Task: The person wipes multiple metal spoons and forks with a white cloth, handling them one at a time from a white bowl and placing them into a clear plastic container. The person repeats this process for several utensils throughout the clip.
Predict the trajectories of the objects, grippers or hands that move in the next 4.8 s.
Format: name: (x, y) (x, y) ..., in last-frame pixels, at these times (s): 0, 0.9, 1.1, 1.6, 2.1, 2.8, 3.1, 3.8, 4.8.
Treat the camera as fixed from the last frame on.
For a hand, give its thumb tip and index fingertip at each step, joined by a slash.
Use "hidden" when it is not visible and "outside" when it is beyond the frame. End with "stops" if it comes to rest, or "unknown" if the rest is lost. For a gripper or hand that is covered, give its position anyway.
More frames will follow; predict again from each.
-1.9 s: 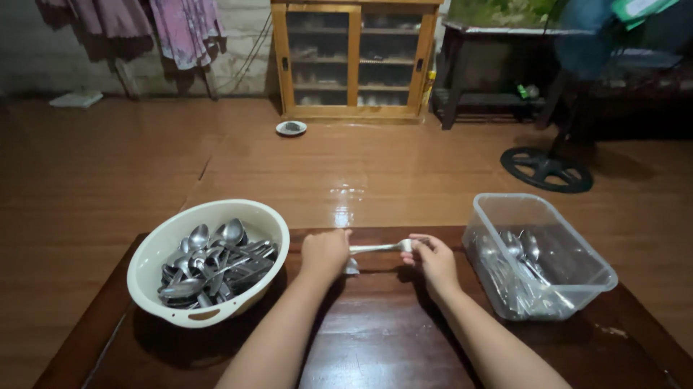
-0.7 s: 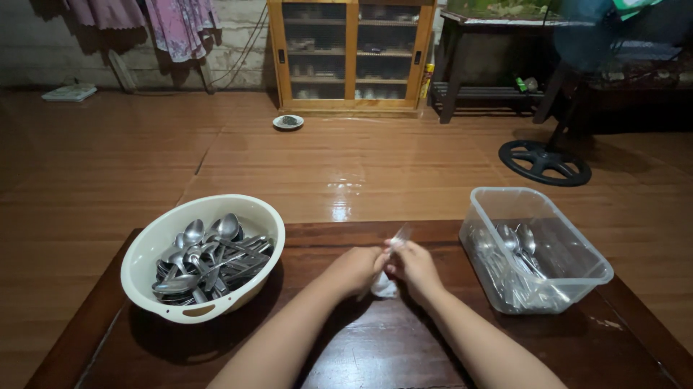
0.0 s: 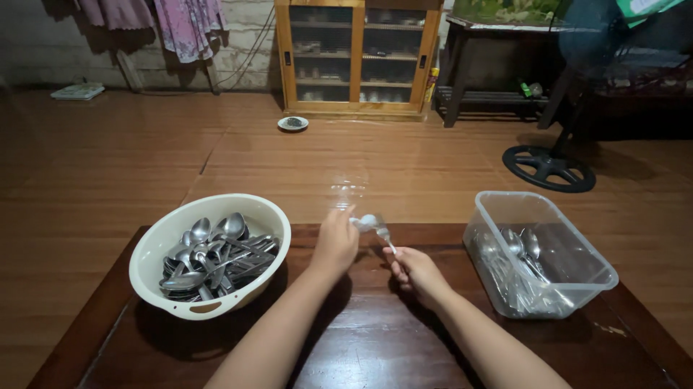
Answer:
white cloth: (365, 223) (372, 231) (356, 224) (326, 207) (477, 228) (516, 250) (387, 249) hidden hidden
metal fork: (389, 242) (367, 243) (366, 243) (382, 244) (507, 194) hidden hidden hidden hidden
left hand: (349, 227)/(356, 207) (368, 243)/(363, 232) (358, 232)/(351, 220) (325, 214)/(319, 208) (469, 240)/(483, 224) (499, 244)/(507, 242) (379, 223)/(373, 227) (223, 265)/(220, 257) (221, 248)/(219, 249)
right hand: (397, 251)/(387, 249) (383, 258)/(376, 258) (383, 259)/(376, 257) (395, 255)/(386, 254) (506, 212)/(507, 201) (523, 259)/(524, 261) (527, 224)/(530, 219) (250, 261)/(253, 257) (316, 246)/(301, 242)

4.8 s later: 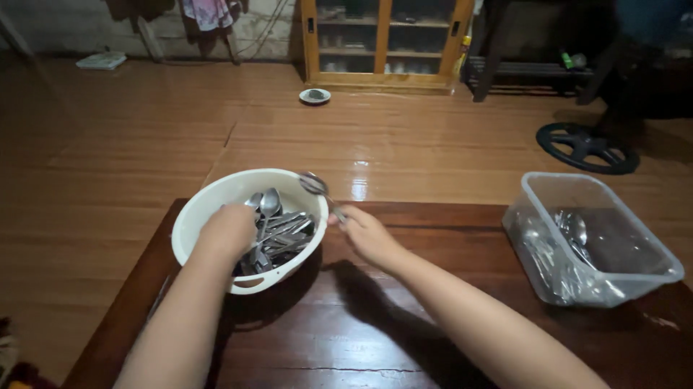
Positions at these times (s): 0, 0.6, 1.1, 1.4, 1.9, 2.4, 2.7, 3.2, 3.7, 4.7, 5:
white cloth: hidden (425, 227) (395, 216) (404, 227) (401, 220) (385, 203) (403, 206) (411, 214) (419, 223) (395, 209) (394, 203)
metal spoon with patterned handle: (328, 200) (416, 245) (420, 225) (413, 241) (414, 244) (414, 232) (412, 235) (414, 236) (423, 235) (415, 222) (410, 234)
left hand: (250, 226)/(248, 227) (405, 230)/(422, 212) (381, 224)/(384, 210) (398, 226)/(397, 214) (405, 240)/(411, 232) (381, 211)/(379, 191) (399, 214)/(401, 214) (406, 236)/(414, 226) (403, 229)/(419, 216) (375, 220)/(401, 197) (402, 223)/(412, 206)
right hand: (346, 226)/(330, 222) (419, 257)/(403, 240) (426, 250)/(416, 234) (421, 257)/(410, 251) (424, 258)/(408, 242) (428, 254)/(413, 235) (426, 254)/(411, 236) (425, 253)/(410, 236) (427, 250)/(419, 234) (428, 238)/(419, 233) (421, 242)/(410, 238)

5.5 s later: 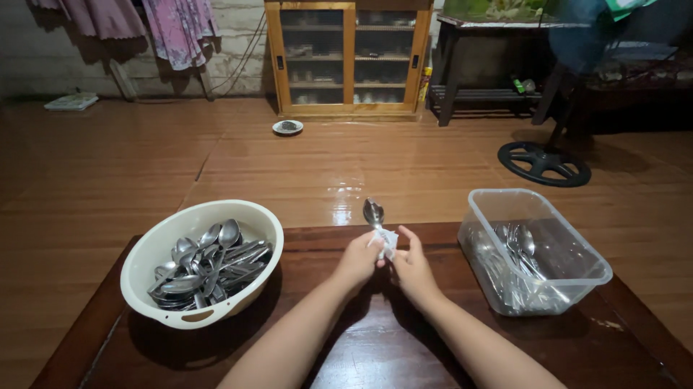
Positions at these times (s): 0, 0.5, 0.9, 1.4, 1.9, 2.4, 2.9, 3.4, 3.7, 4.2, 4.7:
white cloth: (387, 241) (369, 258) (376, 254) (379, 258) (366, 274) (354, 259) (363, 234) (381, 250) hidden hidden hidden
metal spoon with patterned handle: (378, 226) (380, 241) (384, 252) (370, 246) (383, 251) (383, 245) (383, 245) (374, 248) (381, 250) (387, 246) (395, 231)
left hand: (382, 241)/(387, 235) (376, 247)/(379, 240) (375, 257)/(374, 236) (377, 244)/(373, 249) (371, 268)/(371, 262) (368, 243)/(354, 253) (362, 228)/(362, 224) (378, 250)/(376, 245) (357, 251)/(354, 256) (347, 240)/(346, 237) (392, 244)/(385, 244)
right hand: (394, 254)/(403, 229) (388, 244)/(389, 235) (403, 249)/(400, 238) (400, 248)/(390, 238) (407, 240)/(397, 231) (412, 239)/(404, 231) (409, 245)/(404, 240) (401, 246)/(395, 240) (408, 242)/(401, 238) (417, 237)/(411, 236) (399, 253)/(391, 243)

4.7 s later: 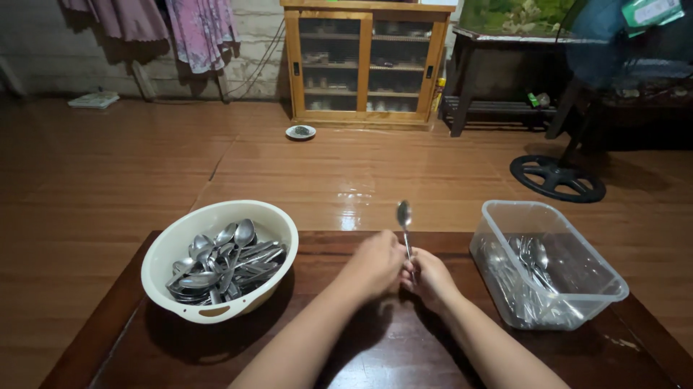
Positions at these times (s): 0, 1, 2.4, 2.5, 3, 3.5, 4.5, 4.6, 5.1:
white cloth: hidden (381, 250) (365, 251) (365, 245) (370, 250) (360, 247) (361, 237) (360, 236) (354, 231)
metal spoon with patterned handle: (407, 239) (390, 268) (378, 254) (378, 252) (382, 253) (374, 260) stops
left hand: (405, 251)/(398, 251) (371, 262)/(376, 254) (375, 237)/(371, 246) (376, 231)/(365, 243) (382, 245)/(381, 234) (359, 225)/(351, 219) (373, 236)/(362, 242) (370, 231)/(359, 235) (363, 228)/(354, 241)
right hand: (410, 260)/(403, 250) (402, 281)/(388, 282) (396, 277)/(380, 273) (396, 276)/(379, 271) (396, 278)/(380, 271) (392, 283)/(375, 277) (396, 285)/(377, 278) stops

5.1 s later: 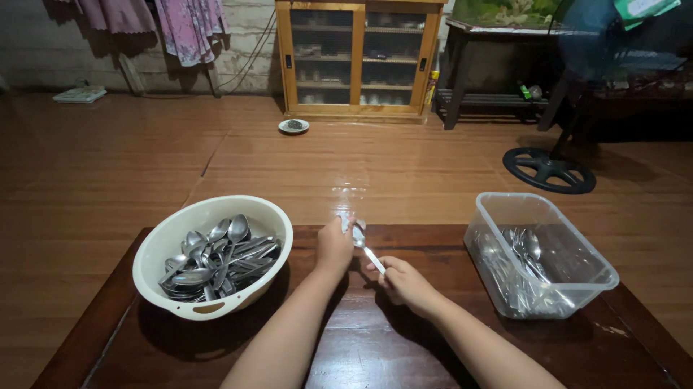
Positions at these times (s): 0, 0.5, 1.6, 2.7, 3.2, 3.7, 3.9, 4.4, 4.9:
white cloth: (345, 223) (359, 237) (435, 280) (285, 228) hidden hidden hidden (348, 214) (360, 238)
metal spoon with patterned handle: (367, 250) (372, 248) (505, 195) hidden hidden hidden hidden hidden hidden
metal spoon: hidden hidden hidden hidden hidden hidden hidden (376, 256) (368, 272)
left hand: (354, 220)/(346, 232) (380, 237)/(363, 240) (450, 279)/(426, 237) (272, 230)/(291, 212) (213, 280)/(199, 281) (185, 258)/(188, 259) (234, 245)/(229, 226) (339, 220)/(338, 192) (356, 252)/(362, 236)
right hand: (388, 276)/(369, 266) (391, 270)/(381, 249) (504, 203)/(496, 202) (513, 246)/(523, 254) (282, 260)/(281, 246) (217, 264)/(218, 257) (265, 241)/(259, 233) (393, 271)/(383, 263) (379, 283)/(367, 275)

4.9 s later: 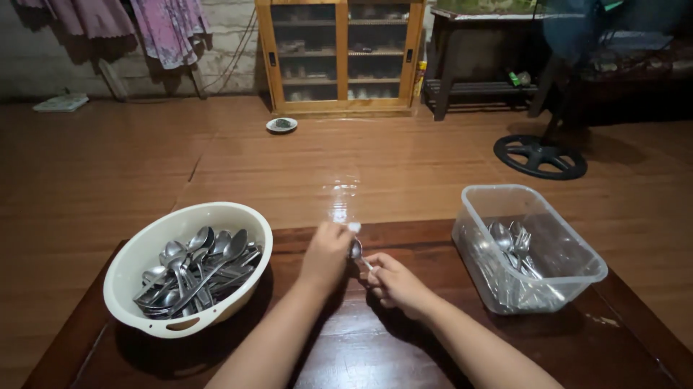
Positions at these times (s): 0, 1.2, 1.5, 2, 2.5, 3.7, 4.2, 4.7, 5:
white cloth: (354, 228) (345, 233) (359, 233) (346, 216) (363, 233) (346, 226) (366, 251) (363, 234) (365, 243)
metal spoon: (363, 260) (365, 244) (363, 246) (375, 240) (375, 250) (367, 246) (361, 232) (359, 236) (351, 229)
left hand: (351, 241)/(356, 227) (355, 230)/(345, 224) (339, 238)/(341, 220) (333, 224)/(348, 209) (364, 237)/(363, 241) (335, 234)/(349, 223) (364, 235)/(360, 235) (355, 237)/(360, 220) (362, 243)/(371, 229)
right hand: (374, 271)/(362, 264) (377, 263)/(368, 257) (377, 262)/(369, 256) (385, 255)/(377, 249) (384, 260)/(376, 254) (379, 264)/(373, 252) (375, 256)/(373, 242) (395, 243)/(397, 225) (376, 252)/(381, 230)

